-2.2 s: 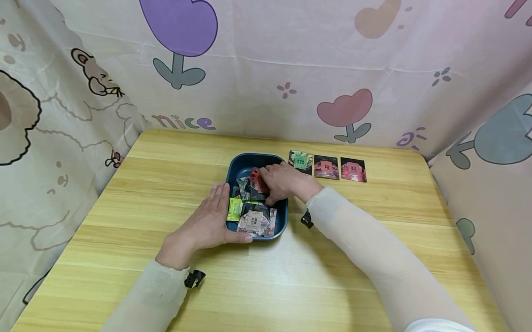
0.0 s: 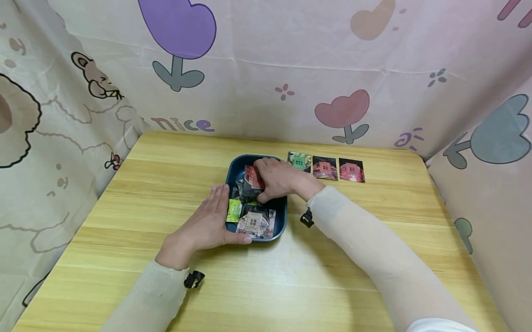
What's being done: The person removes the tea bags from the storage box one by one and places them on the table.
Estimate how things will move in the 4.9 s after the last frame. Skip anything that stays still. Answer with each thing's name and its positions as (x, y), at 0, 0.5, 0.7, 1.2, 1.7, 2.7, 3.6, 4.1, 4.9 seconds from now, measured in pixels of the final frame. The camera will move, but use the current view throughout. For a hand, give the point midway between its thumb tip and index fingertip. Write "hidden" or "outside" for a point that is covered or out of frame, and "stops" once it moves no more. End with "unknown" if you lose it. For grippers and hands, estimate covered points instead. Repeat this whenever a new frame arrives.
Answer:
red and black tea bag: (255, 179) (264, 176) (270, 176) (297, 172) (332, 170) (380, 169) stops
right hand: (250, 184) (260, 179) (267, 178) (294, 176) (330, 174) (380, 171) (379, 172) (375, 168) (298, 165)

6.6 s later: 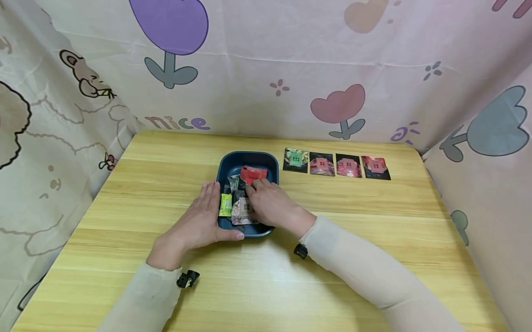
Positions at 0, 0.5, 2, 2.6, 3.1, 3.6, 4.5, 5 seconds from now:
beige floral tea bag: (246, 207) (246, 208) (252, 193) (293, 172) (298, 186) stops
right hand: (241, 203) (240, 209) (250, 197) (292, 174) (296, 187) (293, 187) (292, 186) (288, 171)

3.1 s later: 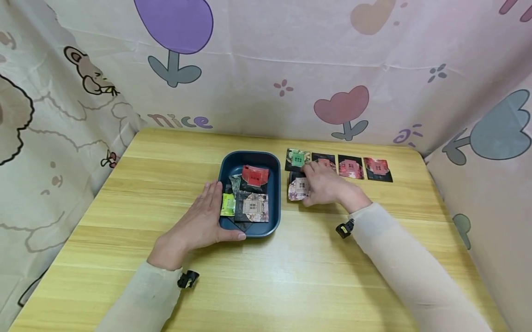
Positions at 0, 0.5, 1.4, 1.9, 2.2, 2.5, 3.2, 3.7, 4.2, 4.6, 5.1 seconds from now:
right hand: (298, 188) (295, 187) (294, 186) (291, 172) (268, 174) (248, 193) (244, 211) stops

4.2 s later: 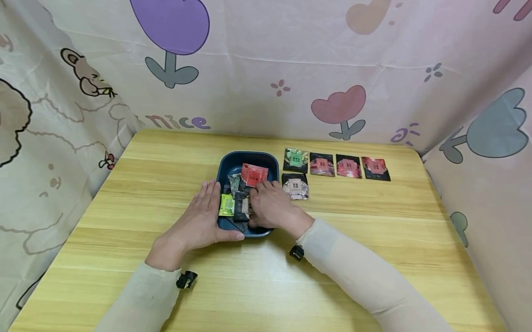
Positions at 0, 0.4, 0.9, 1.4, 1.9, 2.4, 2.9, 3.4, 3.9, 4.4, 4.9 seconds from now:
beige and black tea bag: (246, 207) (246, 207) (245, 205) (245, 198) (259, 191) (294, 180) (323, 184) (325, 188) stops
right hand: (246, 213) (246, 212) (245, 210) (246, 202) (260, 197) (295, 186) (322, 186) (323, 189) (323, 189) (322, 188) (296, 169)

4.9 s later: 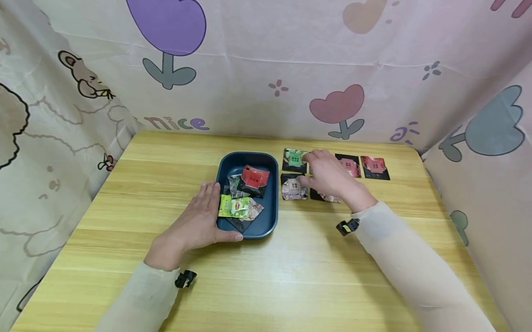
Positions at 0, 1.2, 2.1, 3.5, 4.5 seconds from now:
red and black tea bag: (254, 180) (249, 177) (246, 179) (265, 182) (311, 187)
right hand: (296, 169) (243, 184) (240, 185) (262, 189) (308, 191)

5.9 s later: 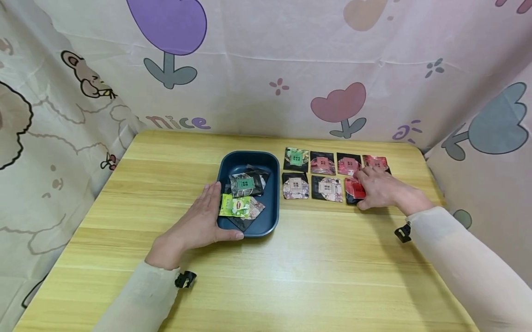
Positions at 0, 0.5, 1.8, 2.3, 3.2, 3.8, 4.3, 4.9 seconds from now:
yellow-green Lipton tea bag: (235, 206) (235, 206) (235, 206) (230, 204) (231, 203) (236, 200) (246, 193) (281, 185)
right hand: (353, 190) (352, 191) (241, 193) (229, 209) (227, 204) (235, 203) (245, 198) (276, 188)

